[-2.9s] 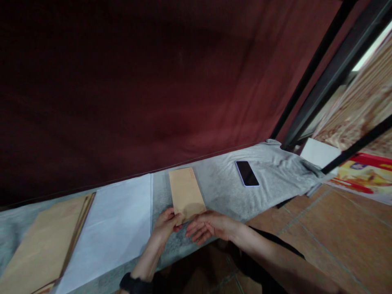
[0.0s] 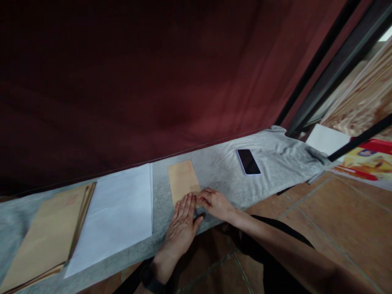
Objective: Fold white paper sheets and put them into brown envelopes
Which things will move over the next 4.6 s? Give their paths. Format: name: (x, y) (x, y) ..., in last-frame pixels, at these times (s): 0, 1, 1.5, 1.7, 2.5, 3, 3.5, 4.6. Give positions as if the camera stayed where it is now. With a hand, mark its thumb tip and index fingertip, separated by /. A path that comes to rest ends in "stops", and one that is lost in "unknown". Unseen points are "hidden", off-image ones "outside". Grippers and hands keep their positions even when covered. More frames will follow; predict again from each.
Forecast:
left hand: (200, 218)/(196, 198) (206, 230)/(202, 204) (201, 220)/(195, 200) (200, 220)/(193, 200) (193, 222)/(180, 203) (190, 220)/(177, 204) (194, 218)/(193, 199) (194, 216)/(187, 198)
right hand: (201, 200)/(196, 201) (180, 188)/(174, 183) (179, 181)/(178, 170) (181, 189)/(180, 177) (204, 208)/(201, 192) (202, 197)/(201, 195) (199, 197)/(201, 192) unknown

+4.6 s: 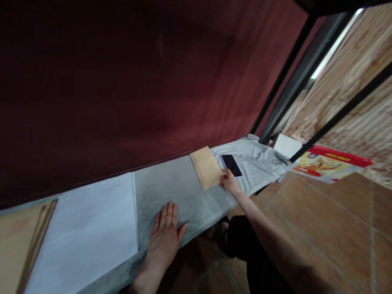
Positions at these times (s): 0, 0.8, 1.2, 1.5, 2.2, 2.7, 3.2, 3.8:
white paper sheet: (91, 229) (83, 239) (85, 237) (84, 237) (157, 214) (172, 201) (172, 202) (169, 199)
left hand: (185, 224)/(175, 207) (145, 219)/(130, 210) (131, 226)/(121, 233) (123, 231)/(121, 233) (185, 205)/(186, 208) (166, 215)/(161, 204) (168, 209)/(164, 201) (169, 205)/(168, 191)

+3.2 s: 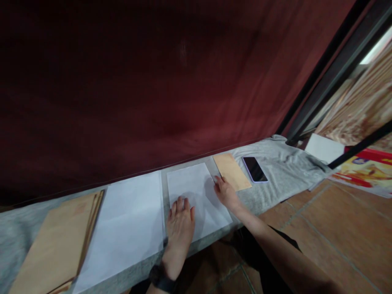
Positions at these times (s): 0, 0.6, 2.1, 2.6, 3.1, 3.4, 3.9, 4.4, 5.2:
left hand: (191, 208)/(187, 199) (191, 204)/(189, 190) (191, 215)/(183, 201) (190, 202)/(185, 189) (185, 195)/(179, 185) (187, 205)/(181, 192) (194, 242)/(200, 217) (187, 227)/(194, 223) (183, 219)/(179, 227)
right hand: (216, 187)/(212, 178) (193, 200)/(192, 189) (208, 209)/(205, 193) (204, 196)/(202, 183) (199, 191)/(198, 181) (206, 194)/(204, 183) (211, 197)/(206, 187) (217, 194)/(208, 189) (221, 201)/(223, 206)

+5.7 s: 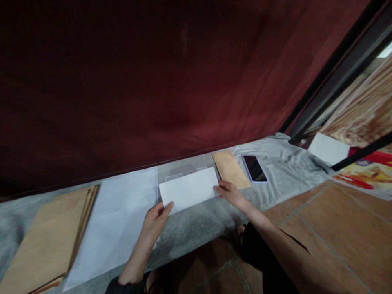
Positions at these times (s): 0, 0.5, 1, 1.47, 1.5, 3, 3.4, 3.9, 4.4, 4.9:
white paper sheet: (190, 189) (191, 195) (192, 198) (191, 197) stops
left hand: (175, 204)/(174, 208) (176, 207)/(174, 212) (176, 210)/(172, 218) (172, 207)/(169, 217) (172, 206)/(169, 217) (170, 203)/(164, 201) (200, 198)/(195, 185) (188, 196)/(177, 186) (187, 197)/(180, 185) (183, 203)/(182, 186)
right hand: (213, 188)/(219, 194) (213, 191)/(217, 196) (216, 195)/(220, 200) (214, 192)/(215, 195) (214, 192)/(215, 194) (192, 202)/(190, 189) (197, 201)/(191, 188) (200, 195)/(200, 183) (200, 193)/(200, 181) (185, 198)/(182, 188)

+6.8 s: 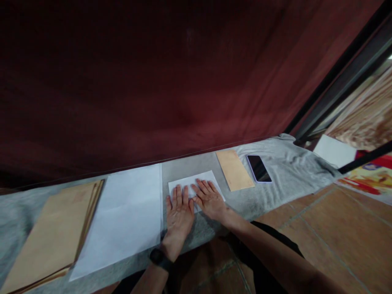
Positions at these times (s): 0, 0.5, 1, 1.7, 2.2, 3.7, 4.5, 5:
left hand: (189, 202)/(186, 189) (189, 204)/(184, 189) (200, 209)/(197, 194) (200, 210)/(196, 193) (202, 211)/(195, 193) (184, 207)/(179, 204) (178, 200)/(173, 202) (203, 198)/(193, 184)
right hand: (195, 200)/(192, 188) (201, 196)/(199, 183) (203, 195)/(202, 182) (213, 185)/(214, 177) (214, 183)/(214, 185) (213, 186)/(210, 185) (195, 198)/(194, 185) (198, 198)/(194, 185)

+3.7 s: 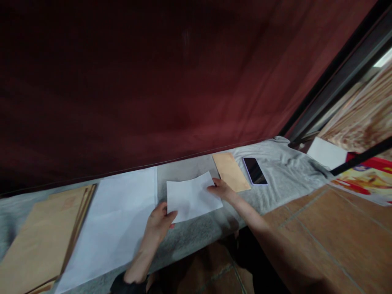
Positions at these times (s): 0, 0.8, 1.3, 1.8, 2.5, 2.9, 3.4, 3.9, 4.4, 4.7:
left hand: (180, 211)/(174, 209) (173, 204)/(168, 206) (199, 201)/(189, 187) (186, 202)/(175, 190) (198, 209)/(193, 194) (193, 211)/(194, 195) (191, 208)/(181, 193) (187, 207)/(169, 194) (198, 218)/(188, 199) (196, 218)/(188, 200)
right hand: (209, 189)/(206, 188) (191, 202)/(190, 188) (194, 201)/(190, 189) (200, 197)/(202, 183) (202, 195)/(204, 181) (193, 203)/(191, 190) (200, 199)/(199, 185) (202, 197)/(205, 183) stops

